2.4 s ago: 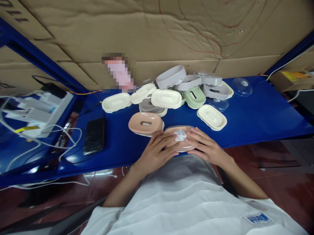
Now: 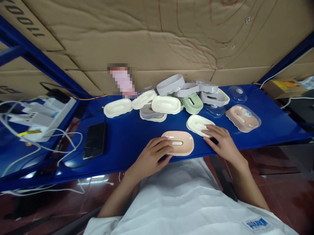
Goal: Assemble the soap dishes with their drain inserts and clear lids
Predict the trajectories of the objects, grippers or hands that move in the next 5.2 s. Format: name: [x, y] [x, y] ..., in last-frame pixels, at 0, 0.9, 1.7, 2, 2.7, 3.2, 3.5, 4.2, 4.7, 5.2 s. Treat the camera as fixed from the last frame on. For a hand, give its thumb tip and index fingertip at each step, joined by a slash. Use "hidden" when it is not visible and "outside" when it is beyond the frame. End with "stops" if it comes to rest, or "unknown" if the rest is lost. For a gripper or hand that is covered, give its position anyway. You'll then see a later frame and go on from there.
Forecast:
clear lid with sticker: [215, 110] hidden hidden hidden [218, 108] [186, 139] [174, 142] [176, 143] [175, 144] [177, 146]
green drain insert: [192, 102] [198, 114] [206, 114] [199, 113] [195, 114] stops
left hand: [169, 154]/[174, 151] [169, 154]/[175, 144] [170, 156]/[176, 148] [171, 156]/[175, 151] [171, 156]/[175, 151] [171, 156]/[170, 135] [171, 157]/[172, 137] stops
right hand: [205, 139]/[202, 133] [201, 121]/[198, 115] [215, 129]/[212, 123] [212, 120]/[208, 114] [211, 111]/[216, 102] [193, 154]/[188, 136] [182, 157]/[176, 140] [183, 158]/[178, 140] [184, 157]/[180, 138] [186, 157]/[181, 142]

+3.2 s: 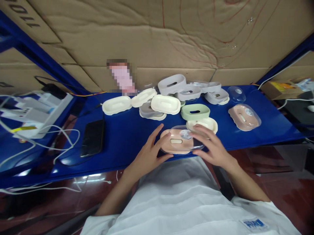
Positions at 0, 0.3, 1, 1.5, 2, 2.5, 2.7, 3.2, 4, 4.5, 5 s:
peach soap dish with drain insert: [244, 118] [244, 118] [244, 118] [244, 118] [244, 118] [244, 118] [244, 118] [246, 115] [254, 114] stops
clear lid with sticker: [246, 115] [246, 115] [246, 115] [246, 115] [246, 115] [246, 115] [246, 115] [248, 112] [256, 111] stops
peach soap dish with drain insert: [177, 142] [175, 142] [177, 145] [176, 146] [179, 147] [277, 116] [270, 119] [275, 118] [279, 116] stops
clear lid with sticker: [187, 138] [175, 140] [177, 142] [176, 142] [179, 144] [281, 113] [272, 116] [276, 116] [281, 114] stops
cream soap dish base: [203, 125] [203, 125] [203, 125] [203, 125] [203, 125] [203, 125] [203, 125] [203, 125] [190, 131] [172, 136] [175, 140]
cream soap dish base: hidden hidden hidden hidden hidden hidden hidden hidden [194, 140] [207, 132] [223, 133]
left hand: [171, 155]/[171, 134] [171, 155]/[173, 135] [171, 155]/[173, 135] [169, 154]/[173, 137] [171, 157]/[172, 136] [169, 154]/[174, 140] [170, 153]/[174, 143] [170, 154]/[175, 145] [169, 153]/[174, 140] [166, 146]/[167, 145] [168, 150]/[172, 145]
right hand: [193, 152]/[189, 134] [182, 155]/[176, 139] [182, 156]/[179, 138] [184, 155]/[180, 137] [185, 156]/[181, 140] [269, 119]/[292, 115] [260, 123]/[279, 117] [243, 118]/[251, 109] [192, 141]/[189, 135] [192, 141]/[188, 131] [198, 125]/[195, 122]

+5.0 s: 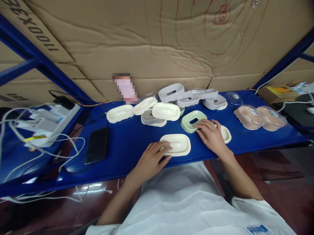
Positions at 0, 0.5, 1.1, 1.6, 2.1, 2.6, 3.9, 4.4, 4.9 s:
cream soap dish base: [175, 145] [178, 156] [182, 153] [182, 151] [179, 153] [180, 153] [177, 147] stops
green drain insert: [193, 121] [177, 141] [175, 141] [173, 139] [177, 144] stops
clear lid with sticker: [197, 91] [197, 91] [197, 91] [197, 91] [197, 91] [197, 91] [197, 91] [199, 92] [200, 101]
right hand: [198, 130]/[194, 127] [178, 156]/[172, 153] [183, 153]/[180, 134] [186, 156]/[186, 129] [184, 158]/[177, 140] [184, 158]/[177, 140] [194, 130]/[186, 120] [196, 94]/[195, 88] [205, 113]/[205, 98]

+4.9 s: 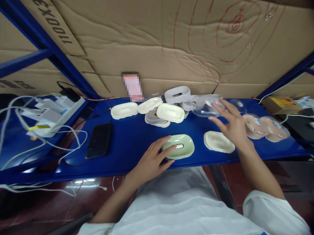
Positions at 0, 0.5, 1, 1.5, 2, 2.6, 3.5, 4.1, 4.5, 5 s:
cream soap dish base: [219, 142] [219, 142] [219, 142] [219, 142] [219, 142] [219, 142] [216, 140] [194, 141] [196, 140] [188, 143]
green drain insert: [178, 146] [178, 145] [178, 145] [179, 146] [180, 147] [231, 122] [234, 124] stops
clear lid with sticker: [207, 106] [179, 142] [178, 143] [179, 143] [180, 145] [233, 119] [237, 122] stops
grey drain insert: [156, 119] [156, 119] [156, 119] [156, 119] [156, 119] [156, 119] [156, 119] [160, 119] [174, 127] [183, 137]
cream soap dish base: [170, 113] [170, 113] [170, 113] [170, 113] [170, 113] [170, 113] [170, 113] [170, 113] [181, 118] [188, 122]
left hand: [172, 159]/[177, 147] [171, 158]/[173, 140] [170, 157]/[173, 141] [170, 157]/[173, 141] [171, 159]/[175, 143] [172, 160]/[176, 143] [164, 144]/[168, 134] [157, 123]/[162, 115] [167, 130]/[170, 129] [174, 139]/[178, 138]
right hand: [210, 118]/[211, 103] [185, 155]/[181, 139] [184, 157]/[180, 142] [184, 158]/[184, 138] [184, 159]/[181, 141] [227, 130]/[241, 118] [216, 144]/[212, 138] [183, 136]/[179, 135] [198, 135]/[196, 126] [190, 144]/[189, 136]

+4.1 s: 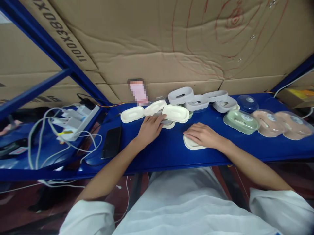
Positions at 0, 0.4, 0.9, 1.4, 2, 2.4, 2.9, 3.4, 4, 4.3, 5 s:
cream soap dish base: [196, 140] [198, 140] [190, 143] [189, 146] hidden hidden hidden hidden hidden hidden hidden
grey drain insert: [164, 121] [178, 128] [187, 138] [186, 139] [183, 140] [183, 139] [183, 139] [183, 139] [179, 143] [180, 139] [180, 138]
cream soap dish base: [176, 114] [183, 119] [190, 122] [203, 124] stops
clear lid with sticker: hidden hidden hidden hidden hidden hidden [204, 110] [197, 117] [177, 140] [180, 136] [179, 135]
left hand: [162, 124]/[166, 117] [171, 131]/[174, 130] [178, 139]/[182, 138] [179, 143]/[183, 140] [179, 151]/[177, 145] [178, 150]/[177, 144] [178, 150]/[177, 144] [176, 148]/[177, 144] [174, 147]/[178, 133] [176, 153]/[182, 129] [176, 147]/[179, 130]
right hand: [187, 136]/[183, 135] [203, 135]/[201, 125] [195, 144]/[193, 136] [191, 154]/[190, 147] [203, 112]/[197, 105] [202, 112]/[197, 106] [200, 110]/[199, 104] [195, 117]/[195, 111] [183, 158]/[176, 152] [185, 150]/[178, 139] [186, 146]/[182, 131]

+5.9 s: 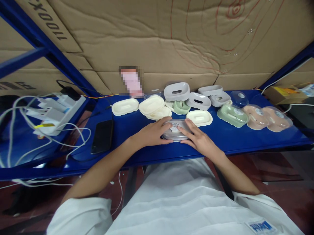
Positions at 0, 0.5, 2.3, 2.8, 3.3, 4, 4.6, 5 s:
grey drain insert: [176, 131] [178, 130] [257, 93] stops
cream soap dish base: [199, 117] [199, 117] [199, 117] [199, 117] [188, 124] [181, 131] [181, 137] [181, 136]
clear lid with sticker: [175, 129] [178, 128] [257, 91] stops
green drain insert: [181, 107] [181, 107] [181, 107] [181, 107] [182, 107] [187, 110] [182, 127] [181, 127]
left hand: [171, 141]/[172, 127] [171, 139]/[174, 126] [173, 135]/[175, 132] [166, 125]/[168, 121] [173, 136]/[179, 129] [173, 137]/[178, 129] [174, 137]/[178, 132] [174, 138]/[177, 134]
right hand: [183, 141]/[178, 127] [183, 141]/[179, 126] [246, 94]/[267, 90] [215, 108]/[216, 110] [189, 116]/[183, 110] [193, 118]/[187, 114] [185, 142]/[177, 132] [190, 111]/[183, 105]

